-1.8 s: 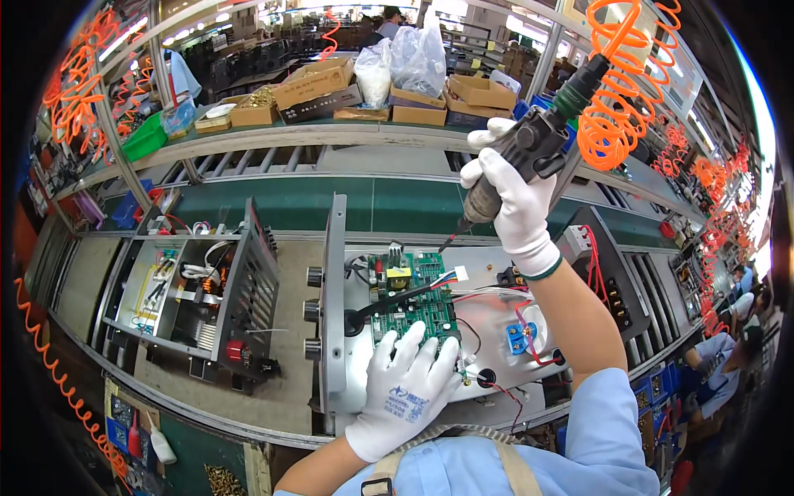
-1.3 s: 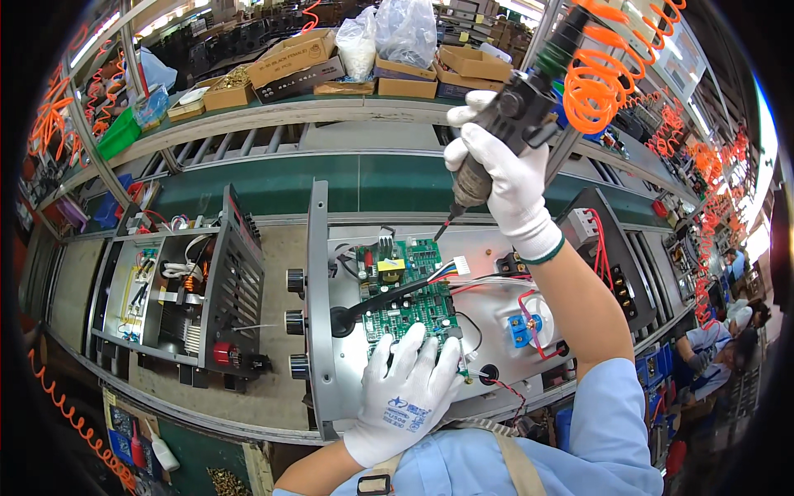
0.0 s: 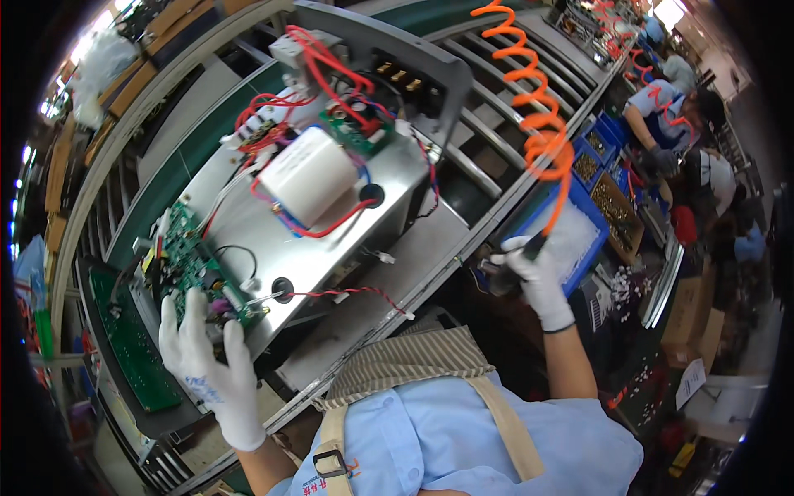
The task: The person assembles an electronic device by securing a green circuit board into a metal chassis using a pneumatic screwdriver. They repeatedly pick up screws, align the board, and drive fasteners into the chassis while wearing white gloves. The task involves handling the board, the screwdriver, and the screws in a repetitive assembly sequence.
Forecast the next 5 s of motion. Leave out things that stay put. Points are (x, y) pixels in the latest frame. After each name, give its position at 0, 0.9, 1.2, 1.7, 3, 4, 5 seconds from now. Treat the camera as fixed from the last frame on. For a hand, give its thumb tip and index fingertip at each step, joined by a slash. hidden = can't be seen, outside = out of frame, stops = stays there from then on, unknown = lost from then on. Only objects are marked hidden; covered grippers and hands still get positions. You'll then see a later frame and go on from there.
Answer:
green circuit board: (198, 275) (182, 262) (192, 283) stops
orange coiled air hose: (536, 112) (471, 34) stops
left hand: (219, 327)/(192, 292) (237, 283)/(233, 279) (206, 216)/(198, 193) (167, 170)/(154, 160) (249, 285)/(251, 260) (256, 297)/(254, 288) (260, 290)/(250, 272)
right hand: (508, 255)/(509, 248) (304, 289)/(279, 244) (257, 296)/(240, 270) (264, 308)/(249, 289) (290, 264)/(274, 251) (291, 265)/(273, 252) (273, 256)/(258, 232)

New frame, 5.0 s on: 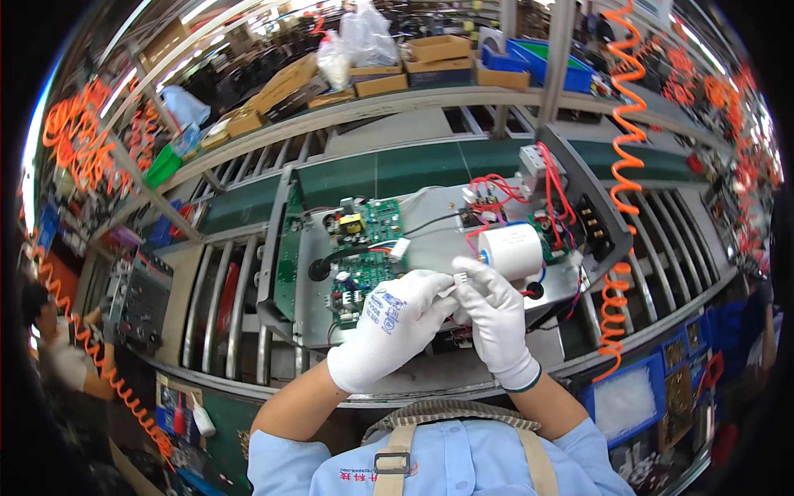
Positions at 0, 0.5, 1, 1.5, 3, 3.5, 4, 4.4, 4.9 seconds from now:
black pneumatic screwdriver: hidden hidden hidden hidden (638, 365) (441, 187) (436, 190) (427, 190) (386, 186)
black sleeved cable with white connector: (360, 250) (346, 266) (333, 280) (329, 286) (362, 252) stops
orange coiled air hose: (624, 186) (624, 186) (624, 186) (624, 186) (668, 130) (546, 44) (529, 58) (541, 50) (450, 57)
left hand: (442, 297)/(444, 282) (351, 243)/(352, 230) (343, 264)/(341, 245) (338, 269)/(332, 246) (463, 380)/(473, 329) (426, 299)/(432, 284) (425, 303)/(426, 289) (426, 299)/(416, 300) (330, 264)/(318, 222)
right hand: (464, 283)/(460, 262) (418, 183)/(416, 183) (413, 216)/(429, 224) (416, 210)/(415, 213) (622, 391)/(621, 337) (381, 199)/(379, 141) (380, 213)/(378, 163) (373, 222)/(369, 170) (341, 223)/(338, 188)

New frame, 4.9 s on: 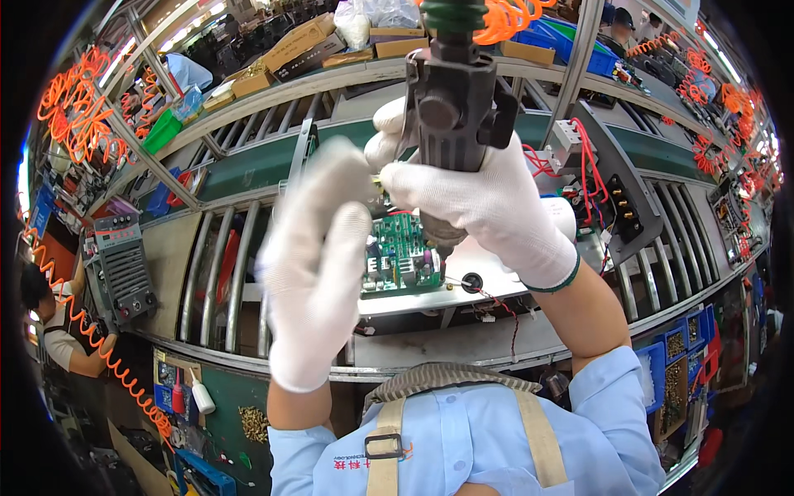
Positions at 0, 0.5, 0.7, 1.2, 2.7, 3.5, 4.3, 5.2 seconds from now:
black pneumatic screwdriver: (449, 136) (445, 130) (443, 128) (437, 119) (348, 203) (346, 163) (323, 155) (328, 93)
orange coiled air hose: (509, 15) (589, 37) (579, 14) outside hidden outside outside outside
left hand: (375, 225)/(360, 173) (491, 173)/(488, 86) (481, 202)/(485, 116) (415, 337)/(402, 298) (367, 297)/(361, 290) (369, 301)/(357, 285) (367, 302)/(361, 289) (366, 292)/(361, 285)
right hand: (392, 176)/(387, 134) (390, 177)/(393, 140) (389, 179)/(395, 136) (374, 145)/(357, 86) (347, 180)/(324, 154) (344, 149)/(305, 142) (288, 198)/(264, 147) (281, 124)/(272, 96)

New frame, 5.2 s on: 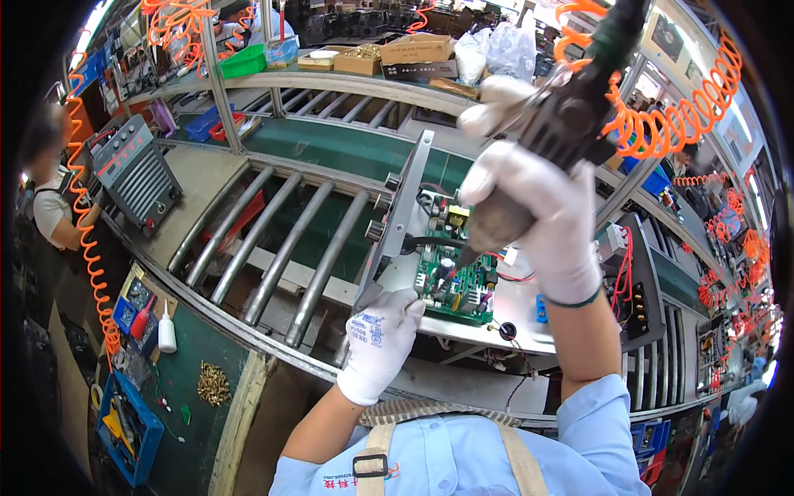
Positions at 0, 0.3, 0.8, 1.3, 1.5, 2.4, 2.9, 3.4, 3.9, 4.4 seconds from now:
black pneumatic screwdriver: (546, 149) (549, 91) (502, 103) (498, 104) (471, 100) (633, 189) (566, 126) (569, 129) (554, 128) (586, 125)
orange coiled air hose: (664, 124) (666, 94) (622, 113) (623, 123) (620, 98) (709, 105) (638, 116) (653, 151) (629, 117) (650, 134)
left hand: (418, 306)/(413, 298) (404, 329)/(401, 319) (300, 292)/(318, 295) (324, 290)/(345, 301) (327, 292)/(348, 304) (460, 296)/(487, 329) (426, 294)/(430, 280) (437, 288)/(435, 270) (436, 289)/(433, 273) (447, 295)/(442, 268)
right hand: (501, 146)/(489, 115) (522, 69)/(525, 60) (474, 92)/(485, 76) (468, 95)/(475, 78) (445, 103)/(443, 80) (653, 149)/(612, 97) (545, 114)/(553, 100) (549, 117)/(556, 104) (534, 119)/(537, 104) (570, 114)/(571, 97)

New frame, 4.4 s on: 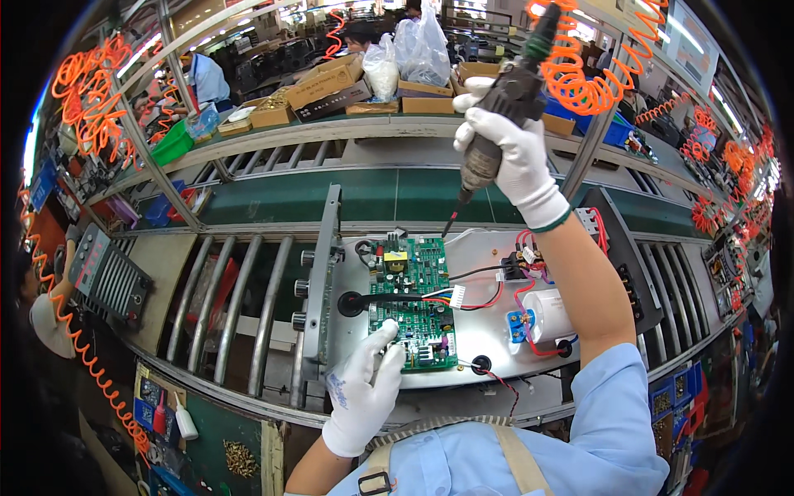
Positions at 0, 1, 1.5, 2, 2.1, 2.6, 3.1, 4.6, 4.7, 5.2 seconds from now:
black pneumatic screwdriver: (502, 114) (568, 394) (549, 397) (549, 397) (549, 397) (549, 397) (549, 397) (549, 397) (549, 397) hidden
green circuit board: (413, 301) (414, 297) (432, 307) (440, 374) (448, 379) (464, 403) (445, 424) (441, 314) (436, 310) (435, 311)
black sleeved cable with white connector: (407, 299) (407, 299) (407, 299) (407, 299) (407, 299) (407, 299) (407, 299) (344, 251) (343, 249) (397, 294)
orange coiled air hose: (589, 87) (677, 228) (652, 143) stops
left hand: (398, 352)/(386, 326) (411, 364)/(412, 327) (423, 394)/(427, 348) (415, 454)/(421, 414) (407, 453)/(428, 418) (412, 481)/(439, 440) (403, 490)/(439, 432) (345, 258)/(340, 256) (345, 258)/(339, 256) (384, 228)/(375, 218)
right hand: (475, 113)/(473, 88) (561, 399)/(574, 390) (573, 417)/(561, 407) (515, 318)/(508, 276) (492, 334)/(483, 286) (460, 370)/(437, 316) (518, 431)/(468, 373) (400, 322)/(417, 303) (390, 318)/(418, 300) (470, 249)/(465, 229)

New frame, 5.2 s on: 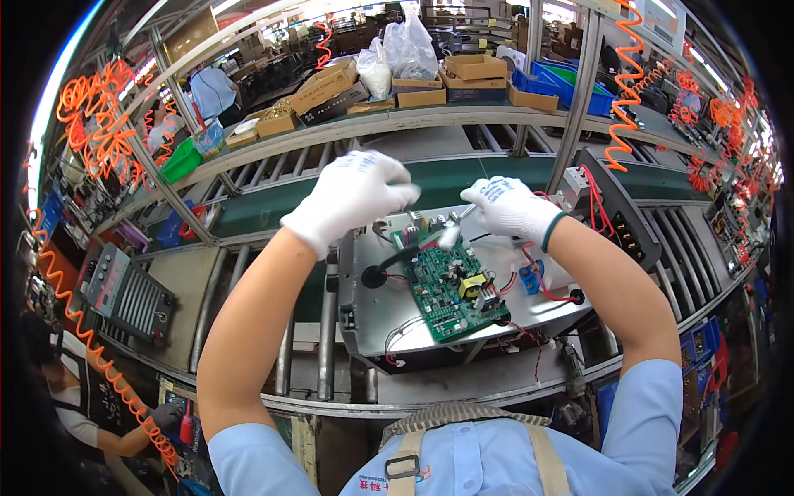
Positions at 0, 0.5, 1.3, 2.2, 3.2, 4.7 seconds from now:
green circuit board: (449, 280) (439, 283) (433, 261) (428, 274) (425, 276) (421, 275)
left hand: (396, 199)/(386, 193) (385, 174)/(366, 185) (404, 366)/(400, 339) (403, 348)/(387, 332) (460, 363)/(455, 339) (448, 387)/(455, 382)
right hand: (474, 218)/(467, 201) (448, 246)/(436, 219) (443, 227)/(439, 202) (438, 236)/(435, 211) (433, 237)/(432, 215) (557, 370)/(572, 353)

